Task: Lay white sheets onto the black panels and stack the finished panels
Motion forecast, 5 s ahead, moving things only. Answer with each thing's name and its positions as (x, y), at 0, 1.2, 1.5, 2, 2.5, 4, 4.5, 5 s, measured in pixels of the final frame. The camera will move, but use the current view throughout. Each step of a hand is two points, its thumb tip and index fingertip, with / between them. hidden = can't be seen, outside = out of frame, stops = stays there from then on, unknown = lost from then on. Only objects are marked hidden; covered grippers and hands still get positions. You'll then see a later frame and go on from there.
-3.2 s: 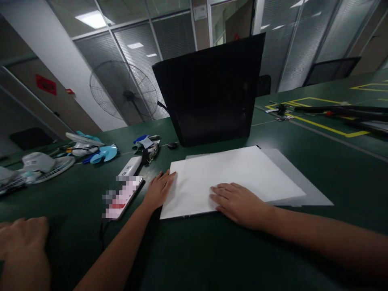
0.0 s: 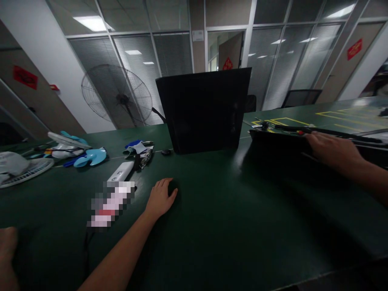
black flat panel: (297, 149) (295, 153) (291, 153) (276, 157) (254, 162) (213, 189) (162, 209) hidden
frosted translucent sheet: hidden (312, 146) (313, 148) (304, 146) (289, 143) (279, 172) (220, 187) (218, 186)
thin white sheet: hidden hidden hidden hidden hidden (296, 152) (296, 152) (306, 155)
left hand: (176, 188)/(173, 179) (176, 188)/(173, 179) (176, 188)/(174, 179) (176, 188)/(174, 179) (158, 173)/(165, 176) (166, 181)/(165, 176) (175, 192)/(172, 178) (168, 190)/(173, 180)
right hand: (312, 145)/(306, 139) (294, 157)/(286, 153) (300, 158)/(291, 154) unknown

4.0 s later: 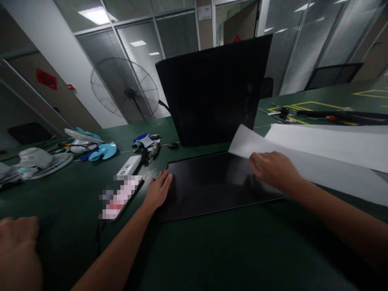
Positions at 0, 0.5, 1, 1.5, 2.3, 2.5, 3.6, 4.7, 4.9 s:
black flat panel: (221, 184) (167, 204) hidden hidden hidden hidden hidden hidden hidden
frosted translucent sheet: (306, 167) (229, 184) (227, 182) (211, 190) hidden hidden hidden hidden hidden
thin white sheet: (333, 143) (333, 143) (343, 146) (287, 164) (230, 184) (226, 181) (225, 181) hidden hidden
opaque white sheet: hidden hidden hidden (336, 145) (336, 145) (336, 145) (330, 150) (227, 180) (225, 181)
glossy translucent sheet: hidden hidden hidden hidden (351, 169) (351, 169) (351, 169) (351, 169) (332, 152)
left hand: (170, 176)/(170, 170) (180, 187)/(177, 172) (173, 185)/(178, 175) (179, 185)/(178, 176) (176, 185)/(176, 174) (178, 187)/(175, 175) stops
right hand: (252, 164)/(253, 164) (246, 164)/(240, 154) (300, 148)/(303, 148) (247, 174)/(248, 172) (252, 190)/(239, 169) (254, 223)/(226, 184) (290, 151)/(294, 149) (269, 151)/(268, 141) (289, 149)/(298, 142)

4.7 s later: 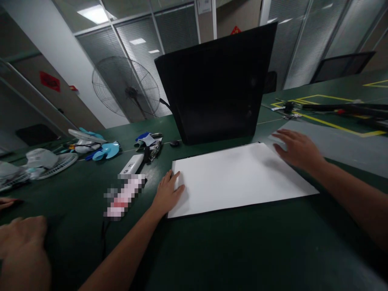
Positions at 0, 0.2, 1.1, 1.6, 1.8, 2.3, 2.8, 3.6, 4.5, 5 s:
black flat panel: hidden hidden hidden hidden hidden hidden hidden (241, 190) (307, 172) (336, 164)
opaque white sheet: (230, 178) (229, 179) (225, 178) (224, 178) (225, 177) (227, 180) (231, 181) (227, 171) (312, 152) (347, 144)
glossy translucent sheet: (339, 147) (342, 147) (252, 173) (238, 177) (230, 177) (226, 180) (229, 181) (226, 170) (308, 152) (345, 144)
left hand: (182, 186)/(178, 174) (181, 186)/(178, 174) (179, 178)/(178, 174) (182, 185)/(177, 173) (185, 183)/(178, 173) (188, 188)/(183, 175) (187, 188)/(182, 174) (190, 199)/(199, 190) (180, 189)/(183, 178) (176, 179)/(178, 173)
right hand: (273, 148)/(272, 137) (295, 145)/(304, 138) (237, 190)/(232, 177) (234, 211)/(222, 188) (235, 217)/(220, 190) (243, 218)/(222, 188) (246, 211)/(238, 203) (259, 199)/(242, 191) unknown

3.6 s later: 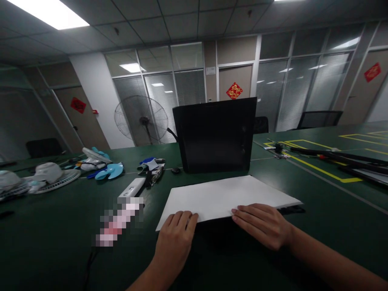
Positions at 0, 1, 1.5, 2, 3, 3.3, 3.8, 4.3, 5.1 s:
black flat panel: (233, 220) (291, 209) (316, 204) (308, 176) (224, 215) (222, 213) (219, 212) (213, 186) hidden
opaque white sheet: (221, 199) (285, 191) (317, 187) (313, 186) (304, 183) (304, 183) (304, 183) (304, 183) (321, 191)
glossy translucent sheet: (221, 199) (288, 190) (317, 187) (317, 188) (315, 189) (318, 194) (314, 208) (226, 218) (220, 213)
left hand: (188, 226)/(197, 217) (180, 214)/(185, 203) (176, 205)/(178, 199) (174, 204)/(171, 196) (184, 217)/(185, 203) (181, 213)/(181, 200) (180, 213)/(179, 200) (182, 216)/(177, 199) (178, 214)/(178, 205)

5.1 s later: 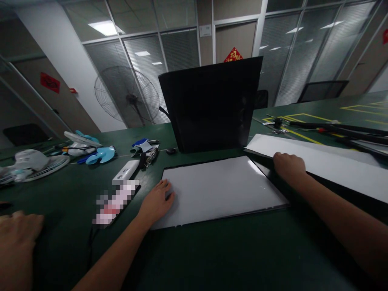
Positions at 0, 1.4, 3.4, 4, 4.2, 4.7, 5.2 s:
frosted translucent sheet: hidden hidden (333, 175) (216, 188) stops
thin white sheet: hidden (320, 160) (215, 189) hidden hidden hidden hidden
opaque white sheet: (321, 163) (214, 189) hidden hidden hidden hidden hidden
left hand: (174, 193)/(175, 185) (172, 191)/(172, 182) (170, 192)/(172, 181) (170, 185)/(171, 178) (175, 191)/(171, 179) (170, 189)/(173, 180) (174, 192)/(174, 181)
right hand: (279, 161)/(278, 161) (282, 161)/(286, 159) (272, 162)/(277, 162) (214, 226)/(206, 209) (213, 221)/(204, 208) (218, 224)/(207, 201) (218, 225)/(206, 196)

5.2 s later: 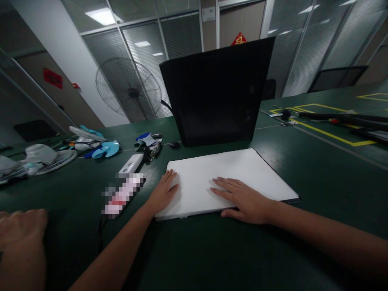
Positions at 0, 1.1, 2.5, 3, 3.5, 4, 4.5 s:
black flat panel: hidden (230, 191) (328, 147) (329, 124) (264, 182) (225, 184) (225, 184)
frosted translucent sheet: (219, 179) (226, 169) (321, 133) (328, 139) (341, 153) stops
left hand: (178, 185)/(178, 175) (160, 190)/(174, 181) (181, 185)/(179, 171) (180, 186)/(178, 171) (168, 172)/(174, 169) (180, 188)/(182, 176) (180, 185)/(182, 175)
right hand: (223, 218)/(211, 190) (248, 195)/(236, 189) (356, 154)/(353, 145) (355, 110)/(365, 105) (305, 211)/(275, 200) (248, 172)/(243, 164) (279, 152)/(281, 153)

